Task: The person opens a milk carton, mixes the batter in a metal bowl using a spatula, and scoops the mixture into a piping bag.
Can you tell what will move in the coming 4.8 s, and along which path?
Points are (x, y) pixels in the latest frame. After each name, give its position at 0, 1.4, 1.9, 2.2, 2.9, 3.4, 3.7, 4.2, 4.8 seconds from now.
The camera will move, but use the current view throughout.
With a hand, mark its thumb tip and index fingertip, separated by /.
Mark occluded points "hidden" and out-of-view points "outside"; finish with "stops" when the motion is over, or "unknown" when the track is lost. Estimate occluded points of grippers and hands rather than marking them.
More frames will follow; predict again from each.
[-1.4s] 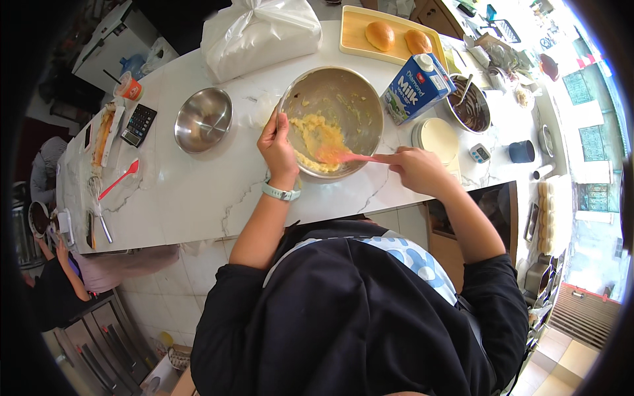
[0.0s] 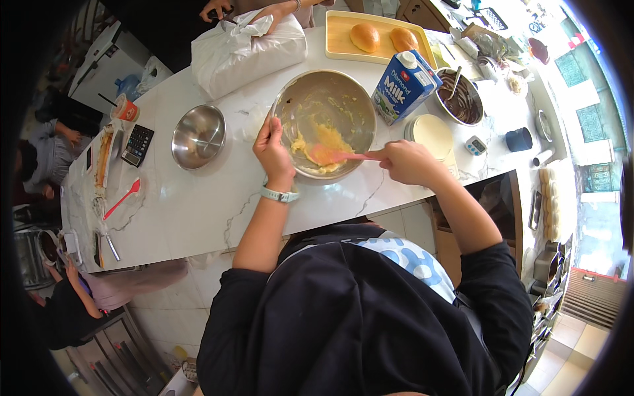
large metal mixing bowl: (323, 124) (333, 123) (331, 126) (328, 126) (336, 132) (345, 136) (344, 135) (349, 135) (331, 127)
long pink spatula: (357, 156) (359, 150) (378, 131) (347, 183) (358, 141) (337, 116) (348, 106) (364, 128) (371, 120)
left hand: (275, 118)/(275, 109) (289, 117)/(288, 106) (288, 125)/(286, 113) (285, 131)/(281, 116) (290, 123)/(288, 109) (300, 120)/(299, 103) (302, 121)/(301, 104) (309, 117)/(307, 100) (289, 120)/(285, 103)
right hand: (394, 166)/(379, 161) (395, 166)/(368, 149) (402, 158)/(386, 142) (361, 193)/(346, 191) (391, 142)/(378, 139) (367, 118)/(356, 118) (382, 104)/(381, 106) (391, 114)/(390, 115) (413, 137)/(394, 129)

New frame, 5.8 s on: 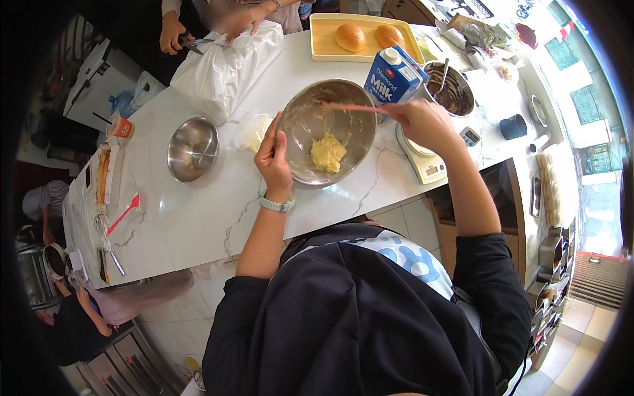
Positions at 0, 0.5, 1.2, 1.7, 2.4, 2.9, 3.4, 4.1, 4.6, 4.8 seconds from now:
long pink spatula: (365, 109) (360, 175) (352, 174) (373, 162) (368, 158) (360, 123) (349, 109) (354, 142) (346, 125) (353, 114)
clear plastic piping bag: (253, 132) (253, 132) (253, 132) (262, 141) (240, 150) (313, 177) (341, 167) (329, 185) (306, 193) (307, 202)
left hand: (281, 131)/(278, 115) (291, 134)/(287, 117) (263, 136)/(274, 127) (273, 147)/(251, 150) (266, 171)/(265, 144) (294, 185)/(302, 163) (325, 161)/(310, 150) (342, 198)/(341, 199) (271, 187)/(287, 181) (275, 202)/(296, 204)
right hand: (405, 130)/(383, 121) (376, 189)/(369, 181) (369, 184)/(356, 182) (393, 174)/(381, 174) (386, 166)/(385, 176) (375, 156)/(382, 155) (350, 161)/(368, 146) (361, 192)/(373, 181) (344, 176)/(356, 167) (343, 154)/(358, 145)

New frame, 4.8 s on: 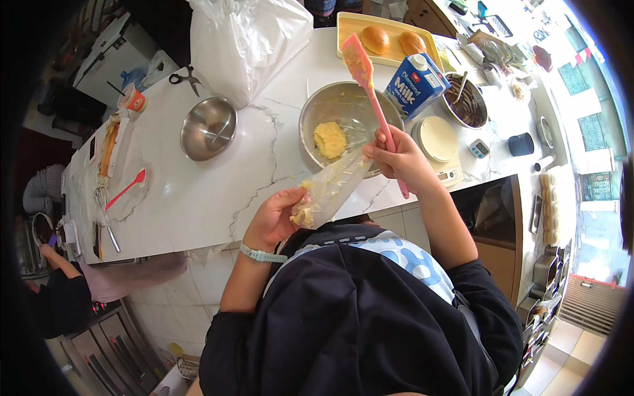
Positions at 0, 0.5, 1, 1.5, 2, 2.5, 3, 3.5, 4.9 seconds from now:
large metal mixing bowl: (352, 129) (352, 129) (352, 129) (352, 129) (352, 129) (352, 129) (357, 131) (364, 137) (365, 136)
long pink spatula: (379, 112) (359, 126) (355, 111) (347, 122) (346, 126) (392, 140) (382, 109) (372, 127) (387, 119)
clear plastic piping bag: (330, 189) (310, 183) (319, 184) (342, 207) (338, 210) (285, 174) (312, 185) stops
left hand: (290, 189)/(311, 193) (307, 198)/(300, 162) (317, 188)/(329, 158) (353, 221)/(365, 189) (347, 215)/(355, 185) (262, 199)/(258, 185) (328, 160)/(305, 138) (320, 156)/(310, 120) (320, 152)/(323, 109)
right hand: (365, 148)/(380, 142) (352, 167)/(366, 163) (350, 154)/(364, 155) (351, 171)/(361, 167) (351, 176)/(362, 169) (416, 149)/(419, 149) (420, 114)/(407, 108) (405, 120)/(395, 121) (417, 117)/(416, 117)

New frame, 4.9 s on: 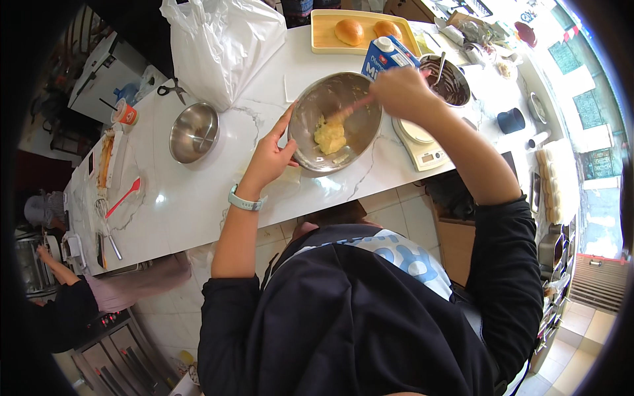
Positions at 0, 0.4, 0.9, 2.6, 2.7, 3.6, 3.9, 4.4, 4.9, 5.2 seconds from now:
large metal mixing bowl: (335, 122) (334, 122) (331, 113) (301, 90) stops
long pink spatula: (359, 104) (363, 108) (373, 120) (354, 136) (356, 136) (356, 120) (348, 94) (316, 109) (329, 90) (344, 118)
clear plastic piping bag: (289, 175) (289, 175) (289, 175) (274, 165) (278, 163) (287, 161) (305, 150) (323, 139) (328, 127) (324, 172)
left hand: (295, 143)/(294, 102) (294, 144)/(293, 102) (291, 145)/(287, 106) (273, 179)/(263, 170) (272, 175)/(263, 166) (313, 169)/(292, 121) (327, 177)/(317, 107) (347, 128)/(325, 74) (324, 108)/(334, 104) (328, 147)/(333, 138)
right hand: (389, 99)/(389, 98) (390, 105)/(388, 106) (401, 140)/(389, 123) (373, 148)/(365, 150) (374, 148)/(366, 150) (384, 116)/(381, 115) (373, 81)/(370, 84) (352, 73)/(353, 78) (360, 78)/(358, 76) (371, 112)/(381, 95)

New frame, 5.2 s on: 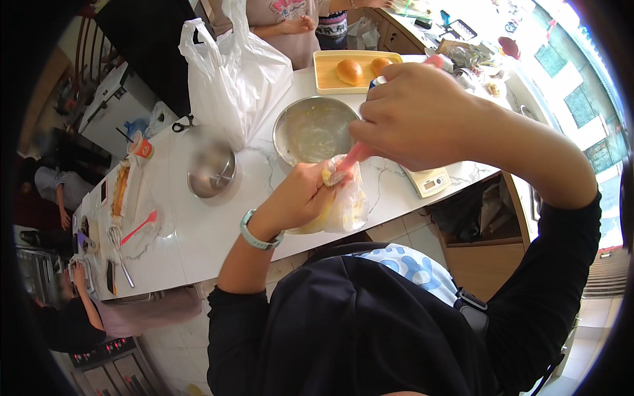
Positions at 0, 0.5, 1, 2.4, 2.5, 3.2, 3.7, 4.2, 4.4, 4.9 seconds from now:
long pink spatula: (356, 152) (368, 162) (378, 149) (341, 151) (341, 152) (349, 142) (346, 140) stops
clear plastic piping bag: (340, 201) (332, 206) (341, 190) (307, 158) (310, 156) (319, 150) (314, 131) (311, 98) (322, 82) (338, 85)
left hand: (343, 178)/(346, 171) (329, 195)/(337, 177) (331, 177)/(341, 159) (269, 145)/(285, 137) (274, 143)/(289, 136) (308, 135)/(314, 130) (294, 104)/(301, 105) (293, 84)/(292, 82) (313, 80)/(309, 71) (307, 80)/(303, 70)
right hand: (378, 146)/(385, 131) (399, 155)/(416, 134) (408, 143)/(422, 125) (373, 157)/(381, 155) (371, 158)/(378, 157) (357, 137)/(362, 131) (337, 115)/(317, 116) (368, 43)/(359, 48) (402, 40)/(376, 23) (339, 53)/(340, 55)

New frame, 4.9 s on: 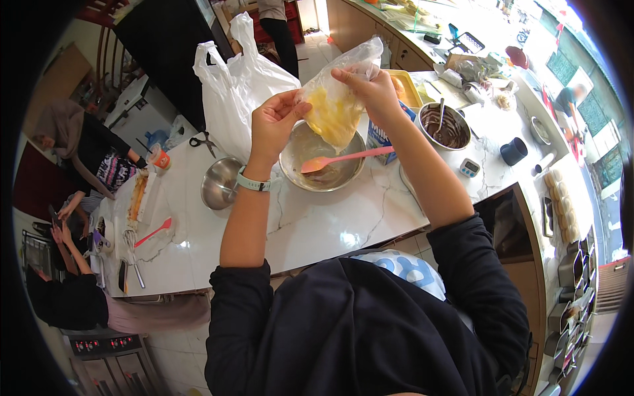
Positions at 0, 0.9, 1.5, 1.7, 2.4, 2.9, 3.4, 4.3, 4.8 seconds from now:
clear plastic piping bag: (337, 105) (321, 119) (295, 112) (293, 117) (318, 109) (308, 105) (332, 122) (321, 113) (324, 128)
left hand: (306, 100)/(304, 91) (270, 114)/(269, 111) (265, 112)/(276, 101) (264, 106)/(280, 97) (326, 76)/(321, 77) (289, 36)/(290, 60) (283, 45)/(284, 61) (301, 32)/(300, 52) (290, 39)/(303, 56)
right hand: (335, 74)/(338, 75) (323, 105)/(315, 100) (301, 83)/(301, 90) (304, 86)/(312, 96) (304, 132)/(304, 96) (311, 120)/(311, 104) (299, 86)/(306, 100) (310, 74)/(305, 93) (317, 93)/(314, 109)

